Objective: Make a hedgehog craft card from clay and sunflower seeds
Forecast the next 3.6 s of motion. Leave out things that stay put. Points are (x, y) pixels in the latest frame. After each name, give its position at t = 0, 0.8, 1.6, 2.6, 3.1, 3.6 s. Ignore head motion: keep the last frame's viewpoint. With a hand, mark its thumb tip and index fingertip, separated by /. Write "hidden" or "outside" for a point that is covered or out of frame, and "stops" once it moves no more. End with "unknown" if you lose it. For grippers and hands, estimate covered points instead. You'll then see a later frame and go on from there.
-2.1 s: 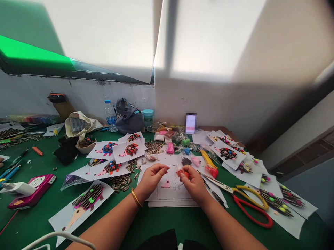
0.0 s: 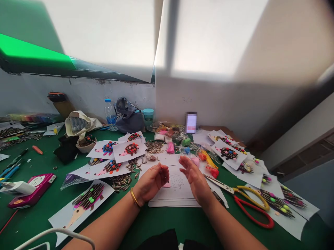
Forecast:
left hand: (161, 163)/(165, 168) (160, 162)/(162, 166) (164, 178)/(166, 178) (163, 181)/(165, 185) (159, 184)/(166, 188) (166, 185)/(163, 184)
right hand: (192, 168)/(183, 158) (207, 159)/(185, 156) (201, 161)/(184, 158) (190, 167)/(179, 164) stops

